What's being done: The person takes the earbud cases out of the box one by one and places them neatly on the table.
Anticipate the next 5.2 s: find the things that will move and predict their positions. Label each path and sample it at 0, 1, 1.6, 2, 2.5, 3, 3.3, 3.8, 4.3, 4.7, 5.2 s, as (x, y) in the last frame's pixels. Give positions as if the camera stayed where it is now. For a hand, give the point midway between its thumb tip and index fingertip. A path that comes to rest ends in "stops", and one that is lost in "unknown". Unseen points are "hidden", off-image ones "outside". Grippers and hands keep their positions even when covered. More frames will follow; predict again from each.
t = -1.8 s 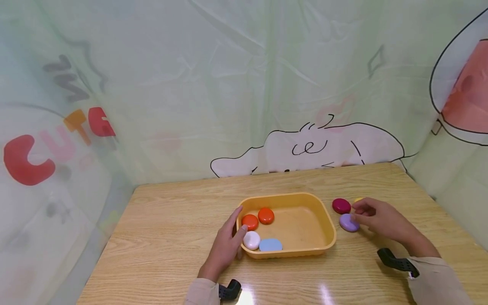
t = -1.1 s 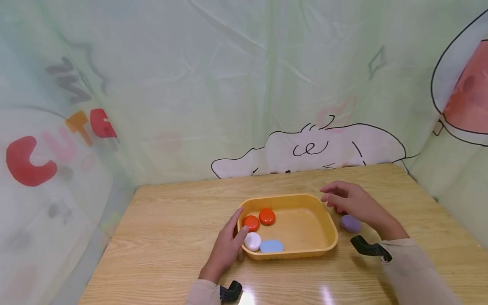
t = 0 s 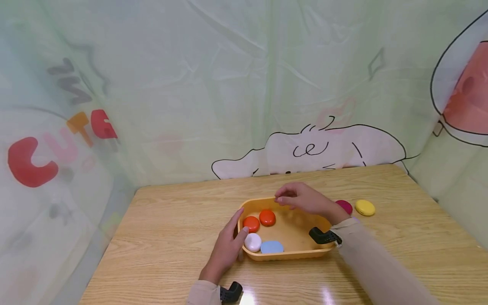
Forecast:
orange round earbud case: (267, 218) (268, 224) (268, 228) (267, 226) (272, 213) (286, 205) (298, 204) (317, 204) (335, 203) (345, 204) (356, 204)
right hand: (287, 200) (278, 219) (275, 223) (276, 222) (279, 211) (293, 204) (304, 202) (324, 202) (341, 201) (353, 200) (363, 202)

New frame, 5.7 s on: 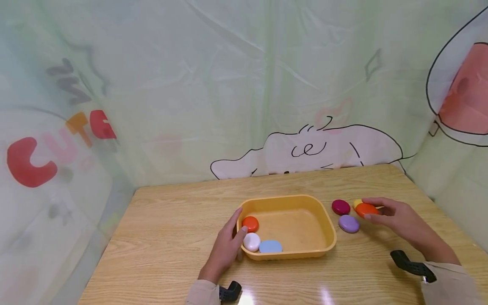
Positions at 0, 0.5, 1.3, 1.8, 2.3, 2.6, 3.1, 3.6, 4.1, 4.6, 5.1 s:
orange round earbud case: (366, 210) (372, 216) (370, 220) stops
right hand: (371, 207) (377, 213) (376, 217) (376, 216) (376, 206) (361, 201) (331, 194) (315, 192) (296, 194) (286, 200) (273, 202)

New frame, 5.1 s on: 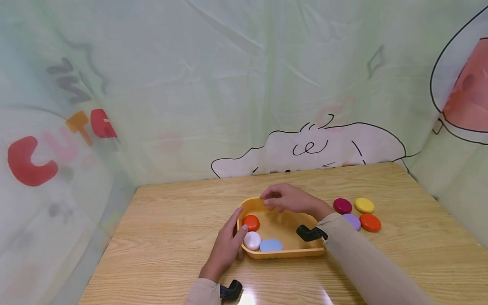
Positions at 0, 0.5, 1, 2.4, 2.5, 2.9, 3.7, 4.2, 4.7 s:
orange round earbud case: (251, 223) (251, 223) (251, 222) (251, 225) (251, 225) (252, 226) (260, 217) (274, 213) (292, 207)
right hand: (274, 201) (264, 211) (263, 220) (261, 225) (261, 225) (262, 225) (270, 216) (283, 212) (302, 206)

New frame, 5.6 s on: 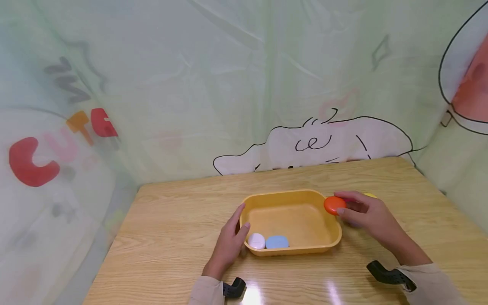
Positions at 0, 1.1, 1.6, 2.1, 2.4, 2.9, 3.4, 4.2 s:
orange round earbud case: (335, 205) (363, 217) (368, 232) (372, 236) (372, 236) (372, 238) (367, 238) (365, 239)
right hand: (346, 201) (373, 212) (375, 224) (378, 227) (379, 227) (379, 228) (377, 226) (372, 210)

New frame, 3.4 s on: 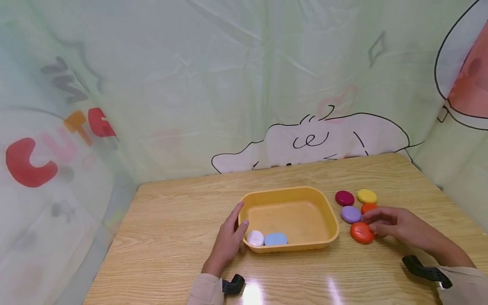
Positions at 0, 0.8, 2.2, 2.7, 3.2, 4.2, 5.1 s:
right hand: (375, 222) (369, 206) (299, 197) (280, 205) (269, 215) (266, 232) (267, 238)

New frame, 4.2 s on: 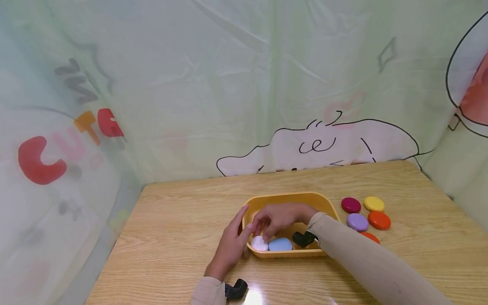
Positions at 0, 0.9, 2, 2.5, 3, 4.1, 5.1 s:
white round earbud case: (260, 243) (261, 244) (263, 227) (264, 213) (281, 202) (314, 209) (346, 214)
right hand: (269, 236) (271, 243) (271, 226) (273, 211) (289, 200) (321, 206) (353, 209)

